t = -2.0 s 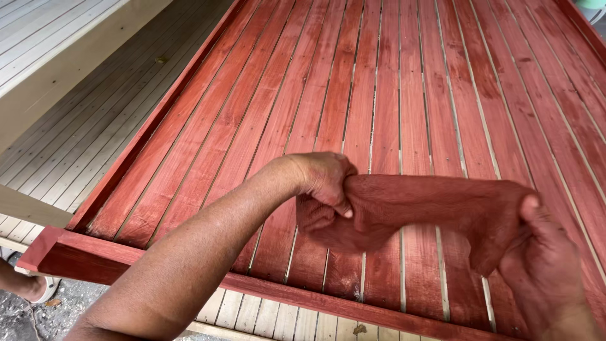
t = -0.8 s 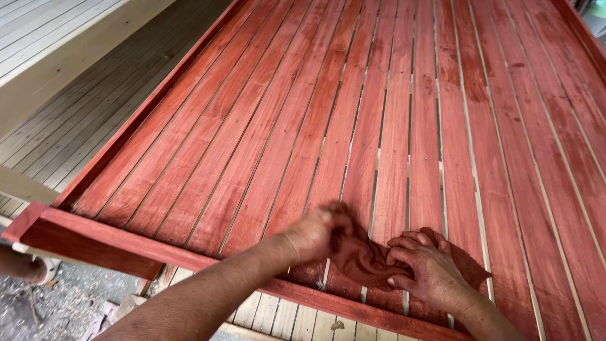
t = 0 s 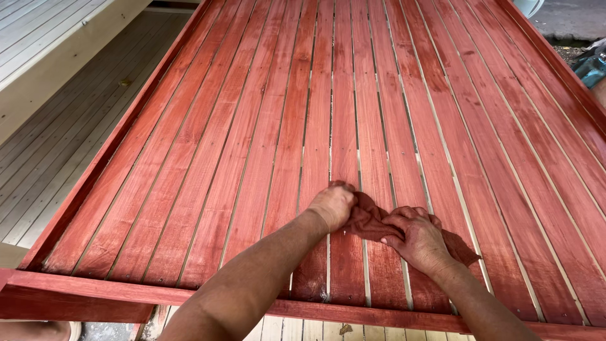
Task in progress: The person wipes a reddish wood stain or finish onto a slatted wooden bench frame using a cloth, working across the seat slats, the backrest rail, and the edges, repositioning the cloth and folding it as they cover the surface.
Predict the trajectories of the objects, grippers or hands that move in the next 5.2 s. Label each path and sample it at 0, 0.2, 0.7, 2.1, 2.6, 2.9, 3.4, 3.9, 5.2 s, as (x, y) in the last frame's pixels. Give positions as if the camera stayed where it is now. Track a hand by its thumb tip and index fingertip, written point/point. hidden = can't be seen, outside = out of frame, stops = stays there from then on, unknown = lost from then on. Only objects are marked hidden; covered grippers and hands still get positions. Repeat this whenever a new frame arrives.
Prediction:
red-stained cloth rag: (377, 223) (374, 238) (370, 215) (370, 225) (372, 261) (366, 207) (365, 209) (352, 224) (362, 209)
left hand: (347, 208)/(350, 211) (341, 228)/(347, 241) (344, 181)/(360, 173) (330, 203)/(347, 197) (329, 256)/(352, 250) (323, 187)/(332, 175) (330, 247)/(339, 233) (325, 282)/(334, 284) (345, 207)/(348, 186)
right hand: (383, 244)/(384, 221) (388, 254)/(383, 234) (388, 238)/(394, 223) (394, 253)/(391, 218) (412, 251)/(391, 236) (412, 224)/(409, 208) (405, 237)/(401, 209) (398, 253)/(390, 232) (345, 257)/(362, 193)

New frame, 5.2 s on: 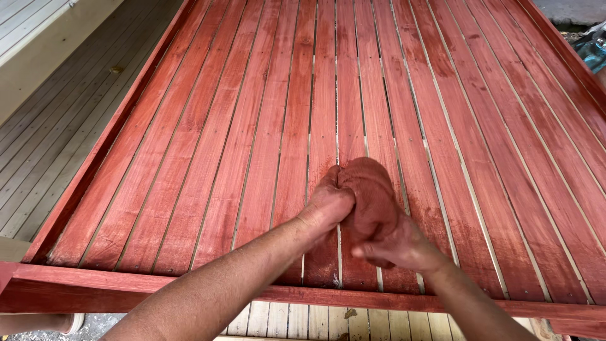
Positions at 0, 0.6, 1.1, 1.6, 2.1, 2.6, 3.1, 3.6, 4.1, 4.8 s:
red-stained cloth rag: (369, 197) (352, 258) (390, 269) (331, 269) (353, 238) (333, 276) (347, 244) (340, 168) (322, 168) (322, 165)
left hand: (352, 195)/(354, 174) (347, 278)/(355, 242) (367, 276)/(383, 265) (307, 279)/(318, 275) (334, 245)/(353, 235) (307, 286)/(323, 277) (325, 223)/(348, 221) (317, 176)/(346, 154) (351, 236)/(350, 234) (351, 221)/(355, 219)
right hand: (354, 245)/(369, 180) (356, 272)/(352, 236) (396, 278)/(387, 239) (337, 278)/(342, 268) (363, 243)/(359, 221) (344, 290)/(337, 260) (356, 231)/(357, 216) (369, 211)/(367, 196) (362, 237)/(353, 236) (370, 224)/(359, 224)

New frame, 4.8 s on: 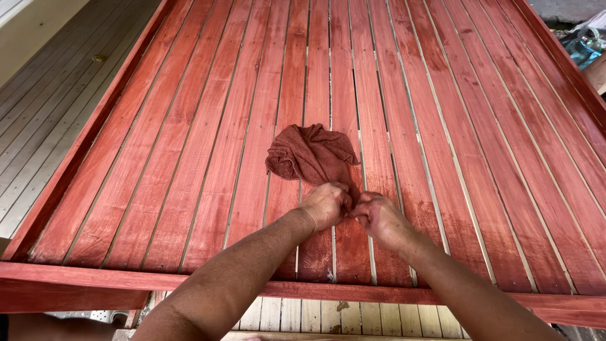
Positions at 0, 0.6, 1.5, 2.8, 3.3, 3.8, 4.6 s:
red-stained cloth rag: (314, 159) (307, 171) (326, 178) (324, 192) stops
left hand: (343, 216)/(347, 213) (330, 255)/(331, 245) (352, 226)/(350, 195) (311, 293)/(329, 294) (308, 288)/(326, 294) (322, 286)/(330, 281) (315, 286)/(331, 293)
right hand: (363, 218)/(351, 218) (340, 257)/(338, 253) (330, 228)/(349, 179) (352, 218)/(364, 172) (359, 221)/(375, 180) (361, 225)/(364, 186) (360, 221)/(366, 188)

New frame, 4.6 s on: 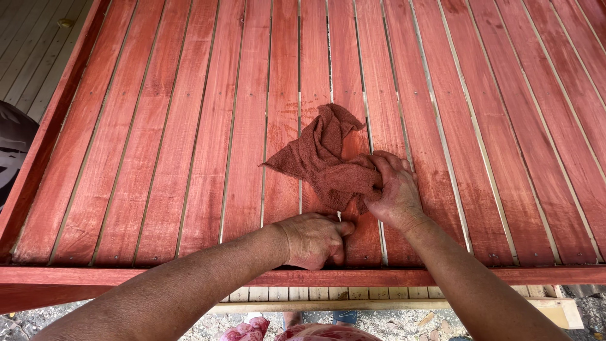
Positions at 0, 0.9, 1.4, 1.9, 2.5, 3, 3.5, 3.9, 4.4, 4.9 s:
red-stained cloth rag: (324, 161) (337, 163) (272, 207) (276, 245) (368, 239) (253, 233) (119, 228) (89, 222) (115, 231) (237, 243)
left hand: (318, 264)/(336, 269) (308, 174)/(350, 153) (233, 199)/(242, 183) (250, 252)/(256, 234) (348, 242)/(362, 225) (230, 227)/(258, 215) (89, 217)/(126, 200) (78, 197)/(95, 190) (100, 219)/(120, 206) (222, 241)/(232, 229)
right hand: (364, 193)/(370, 156) (379, 191)/(370, 177) (324, 239)/(316, 223) (358, 248)/(320, 234) (406, 240)/(391, 236) (277, 238)/(268, 229) (141, 226)/(135, 214) (96, 217)/(99, 205) (156, 225)/(153, 207) (281, 238)/(268, 228)

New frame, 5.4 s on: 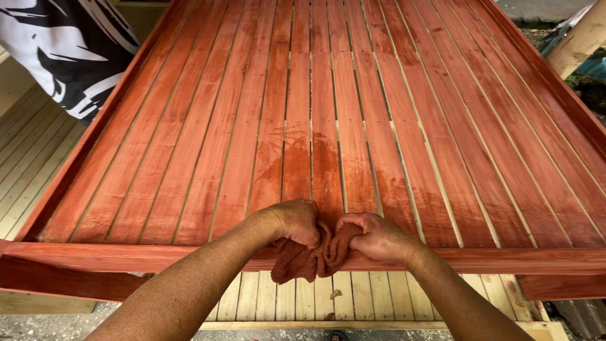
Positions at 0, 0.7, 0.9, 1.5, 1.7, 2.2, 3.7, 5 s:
red-stained cloth rag: (317, 253) (457, 257) (427, 258) (429, 272) (485, 273) outside (352, 121) (307, 118)
left hand: (311, 247)/(306, 238) (450, 260)/(457, 245) (405, 259)/(417, 255) (416, 270)/(418, 258) (482, 276)/(479, 273) outside/(598, 283) (343, 78)/(352, 75) (320, 132)/(313, 117)
right hand: (354, 245)/(340, 241) (493, 253)/(476, 247) (460, 256)/(443, 251) (468, 269)/(450, 260) (523, 273)/(509, 264) outside (379, 188)/(374, 165) (404, 201)/(398, 198)

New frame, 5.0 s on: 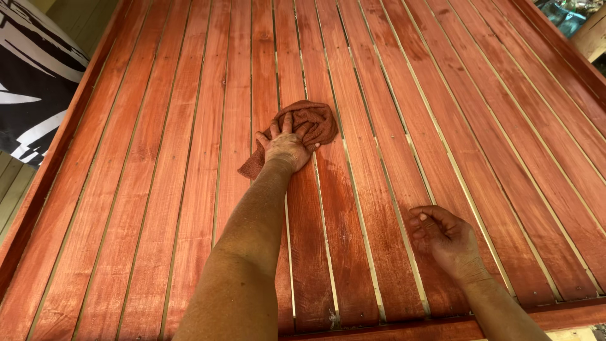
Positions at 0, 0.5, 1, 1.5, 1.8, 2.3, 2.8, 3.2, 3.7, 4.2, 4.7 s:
red-stained cloth rag: (301, 128) (302, 183) (262, 253) (242, 231) (239, 167) (251, 139) (310, 177) (354, 219) (485, 145) (502, 169) (508, 171)
left hand: (318, 144)/(308, 125) (308, 205)/(313, 183) (254, 275)/(269, 250) (264, 251)/(247, 223) (257, 176)/(244, 158) (267, 157)/(254, 141) (313, 183)/(301, 167) (360, 236)/(354, 211) (505, 112)/(484, 121) outside/(568, 167) outside/(605, 192)
right hand: (422, 218)/(414, 214) (412, 213)/(402, 213) (387, 223)/(380, 219) (376, 228)/(370, 223) (378, 228)/(371, 221) (419, 247)/(412, 239) (490, 222)/(479, 218) (489, 219)/(477, 214) outside outside outside

